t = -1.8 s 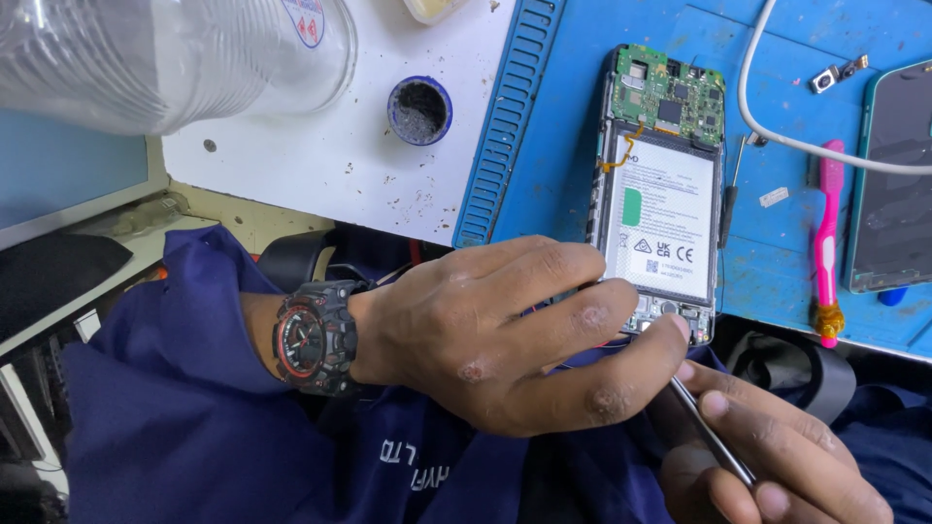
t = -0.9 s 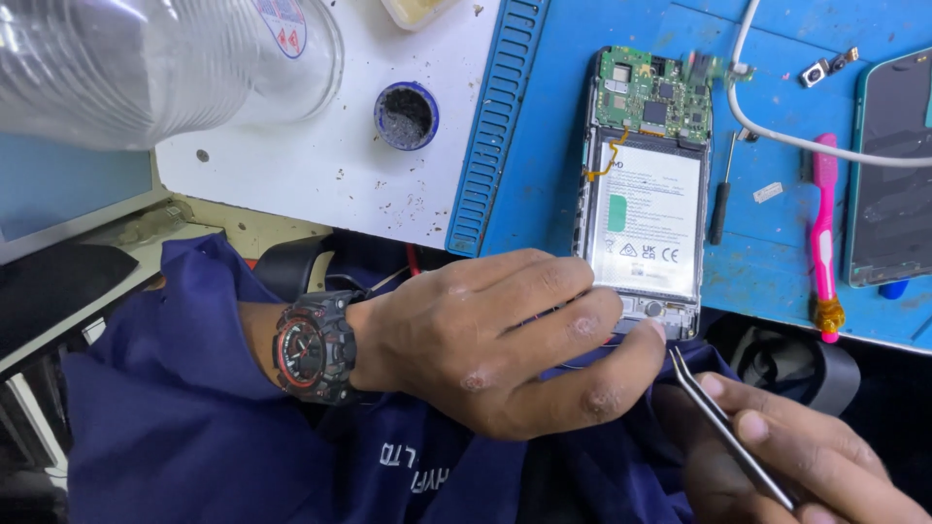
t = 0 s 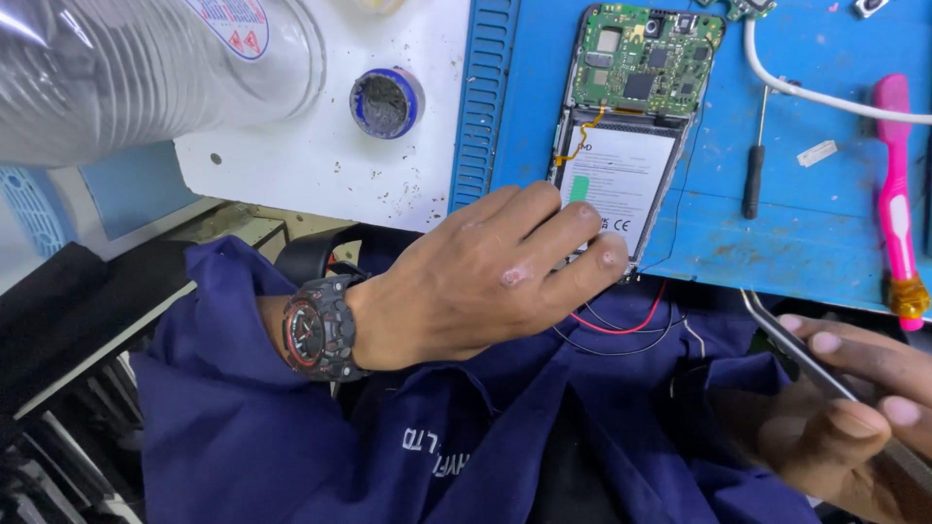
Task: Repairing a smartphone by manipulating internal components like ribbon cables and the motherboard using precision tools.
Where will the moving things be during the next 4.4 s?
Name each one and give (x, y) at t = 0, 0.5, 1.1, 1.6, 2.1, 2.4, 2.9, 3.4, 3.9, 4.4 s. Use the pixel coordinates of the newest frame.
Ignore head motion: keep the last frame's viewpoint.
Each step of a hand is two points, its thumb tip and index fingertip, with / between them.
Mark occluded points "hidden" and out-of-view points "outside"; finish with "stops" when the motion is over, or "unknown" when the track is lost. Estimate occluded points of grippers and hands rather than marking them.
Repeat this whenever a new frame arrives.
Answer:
curved metal tweezers: (837, 390) (872, 380) (822, 203) (822, 192) stops
opened smartphone with exposed battery: (626, 150) (619, 145) (619, 140) (614, 143) stops
left hand: (589, 224)/(592, 250) (588, 257)/(546, 302) (568, 235)/(534, 286) (560, 221)/(516, 257) (589, 318)/(582, 243) (606, 328)/(618, 243) (616, 349)/(669, 229) (591, 329)/(662, 189) (604, 454)/(652, 452) (553, 437)/(623, 385)
right hand: (880, 434)/(915, 401) (863, 348)/(871, 331) (754, 224)/(823, 197) (883, 200)/(890, 202) outside outside outside outside outside unknown

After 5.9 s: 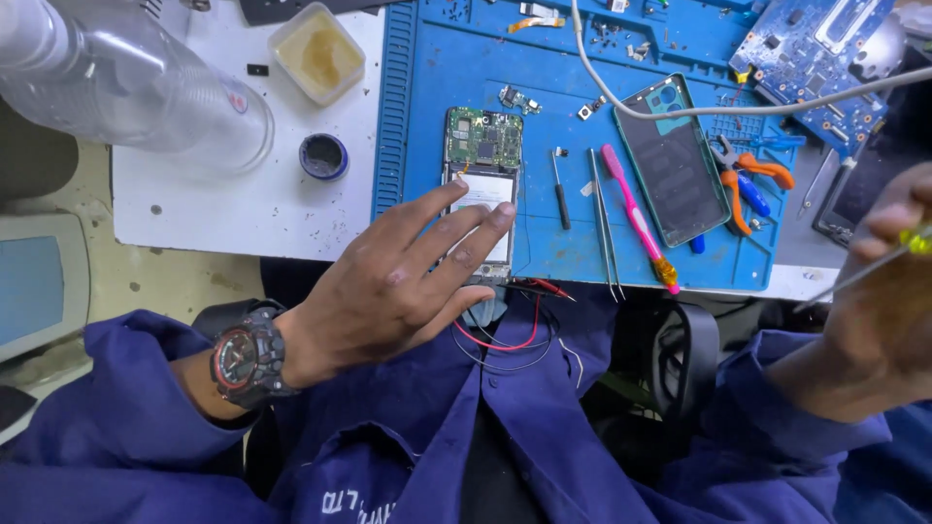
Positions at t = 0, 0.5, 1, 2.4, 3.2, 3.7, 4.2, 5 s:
yellow-handled screwdriver: (910, 245) (789, 266) (549, 288) (542, 295) (540, 299) (528, 306) (540, 315) (504, 284)
left hand: (495, 291)/(508, 213) (481, 291)/(494, 230) (462, 253)/(466, 250) (463, 252)/(452, 282) (458, 248)/(445, 282) (463, 241)/(467, 249) (467, 236)/(481, 242) (515, 270)/(510, 273)
right hand: outside (847, 268)/(786, 241) (540, 291)/(554, 263) (536, 304)/(539, 276) (530, 308)/(536, 285) (523, 328)/(520, 293) (557, 338)/(516, 294) (519, 304)/(518, 281)

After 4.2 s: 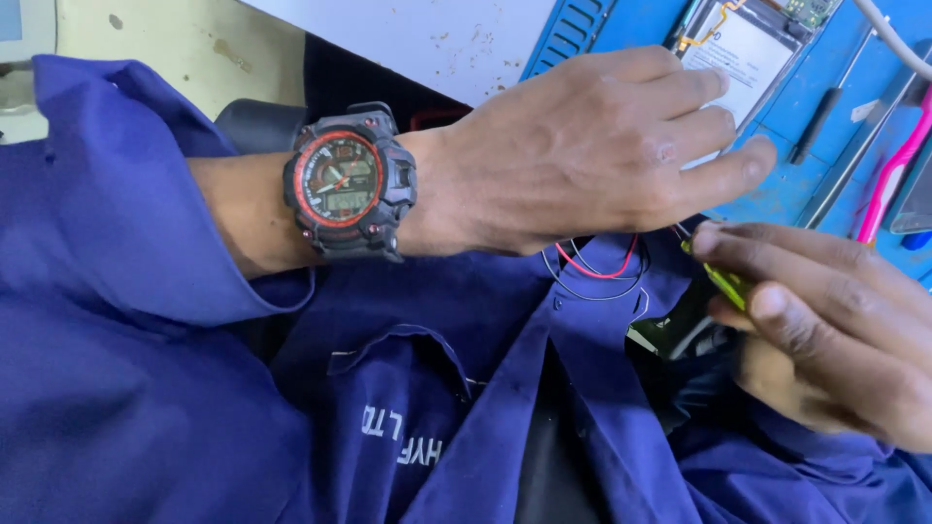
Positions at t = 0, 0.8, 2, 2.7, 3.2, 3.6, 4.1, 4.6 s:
yellow-handled screwdriver: (721, 277) (803, 242) (799, 289) (788, 292) (693, 249) (719, 235) (731, 211) (768, 162)
opened smartphone with exposed battery: (743, 51) outside outside outside (902, 42) outside (913, 43) (864, 38)
left hand: (708, 127)/(735, 148) (785, 221)/(768, 222) (809, 210)/(729, 219) (767, 212)/(730, 212) (724, 187)/(724, 196) (772, 244)/(745, 207) (781, 239)/(764, 199) (825, 191)/(815, 157)
right hand: (769, 335)/(721, 244) (824, 303)/(857, 268) (907, 278)/(911, 251) (868, 349)/(883, 298) (862, 258)/(926, 210) (794, 202)/(795, 173) (767, 210)/(758, 189) (728, 192)/(722, 238)

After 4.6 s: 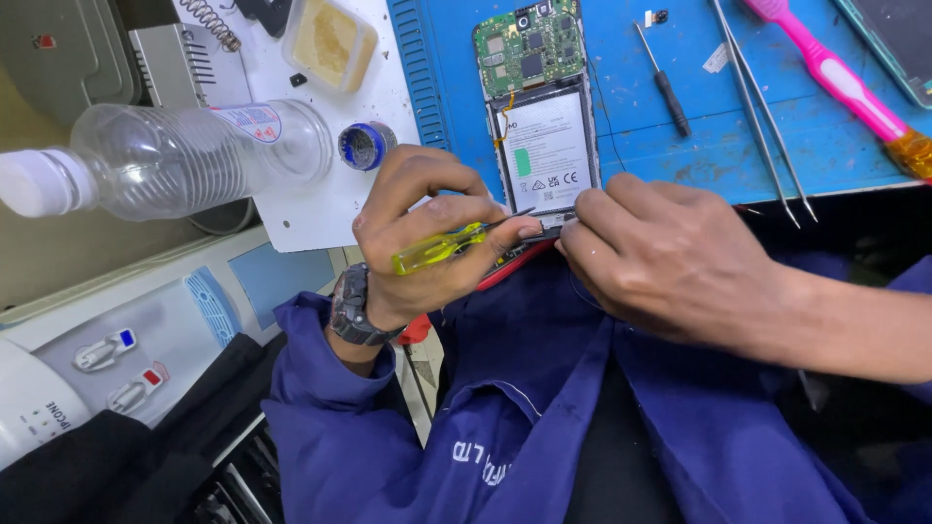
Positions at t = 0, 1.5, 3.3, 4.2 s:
yellow-handled screwdriver: (444, 246) (449, 266) (466, 291) (464, 268)
opened smartphone with exposed battery: (542, 114) (532, 126) (463, 155) (479, 151)
left hand: (536, 224)/(496, 218) (520, 247)/(491, 235) (500, 254)/(482, 240) (508, 238)/(486, 213)
right hand: (568, 224)/(603, 252) (574, 224)/(591, 251) outside (499, 19)/(428, 54)

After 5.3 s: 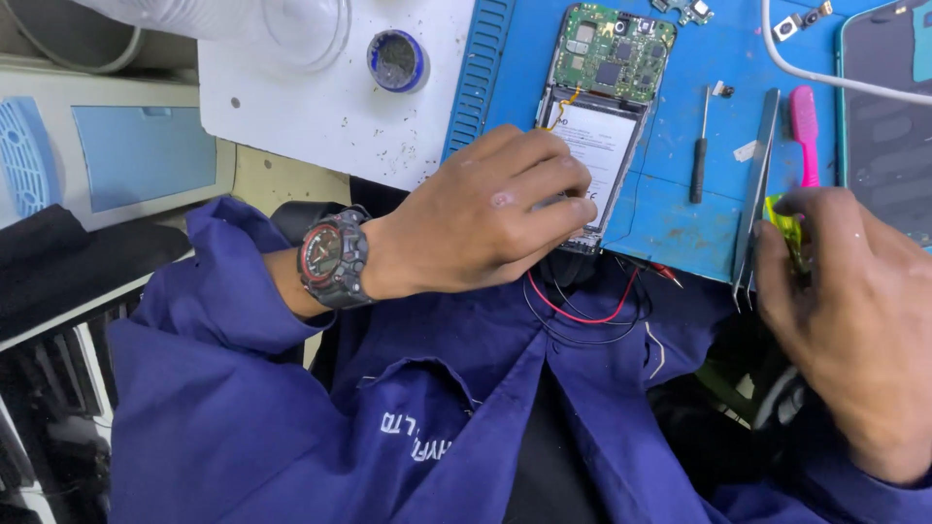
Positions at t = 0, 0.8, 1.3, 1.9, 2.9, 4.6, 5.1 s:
curved metal tweezers: (757, 192) (757, 192) (757, 192) (757, 192) (757, 192) (763, 200) (622, 75)
yellow-handled screwdriver: (785, 233) (783, 214) (783, 189) stops
opened smartphone with exposed battery: (597, 128) (583, 133) (588, 123) (600, 95) (617, 113) (592, 91) (590, 85)
left hand: (582, 208)/(574, 210) (557, 200)/(566, 210) (568, 210)/(552, 218) (582, 206)/(571, 199) (600, 232)/(610, 209) (577, 210)/(575, 195) (569, 204)/(572, 195)
right hand: (769, 226)/(795, 209) (830, 233)/(797, 180) (625, 271)/(656, 221) (777, 240)/(795, 196) (873, 223)/(883, 206) (817, 305)/(855, 349) (840, 255)/(755, 257)

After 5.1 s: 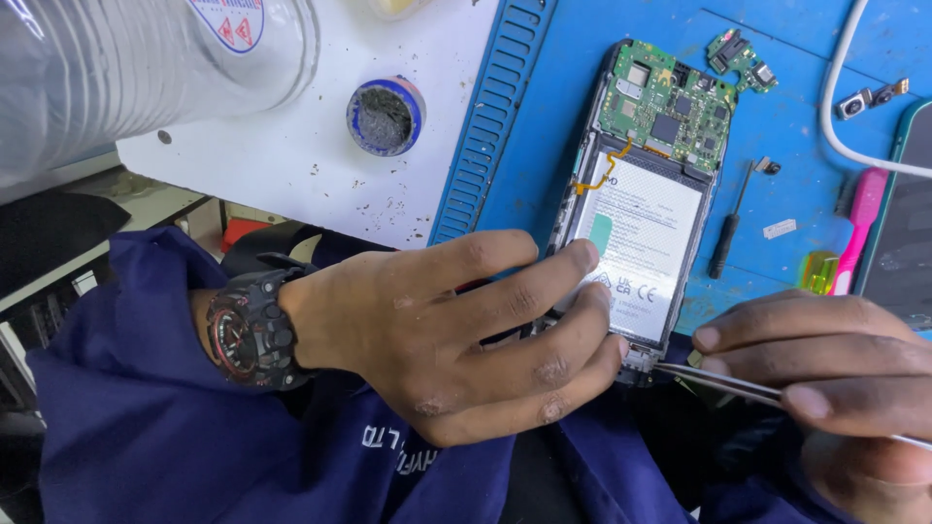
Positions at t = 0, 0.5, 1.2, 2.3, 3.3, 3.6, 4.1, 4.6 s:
curved metal tweezers: (779, 397) (729, 391) (719, 386) (717, 396) (708, 405) (696, 402) (705, 403) (823, 444)
opened smartphone with exposed battery: (647, 204) (640, 203) (641, 202) (638, 203) (633, 214) (633, 208) (639, 203) (660, 219)
left hand: (612, 357)/(614, 343) (609, 356)/(611, 339) (601, 363)/(613, 339) (606, 360)/(613, 339) (604, 350)/(611, 337) (599, 347)/(609, 332) (607, 340)/(610, 329) (630, 347)/(620, 338)
right hand: (927, 479)/(803, 407) (838, 455)/(756, 401) (827, 452)/(744, 399) (835, 470)/(757, 416) (799, 467)/(725, 403) (800, 457)/(715, 396) (814, 453)/(717, 395) (803, 447)/(736, 362)

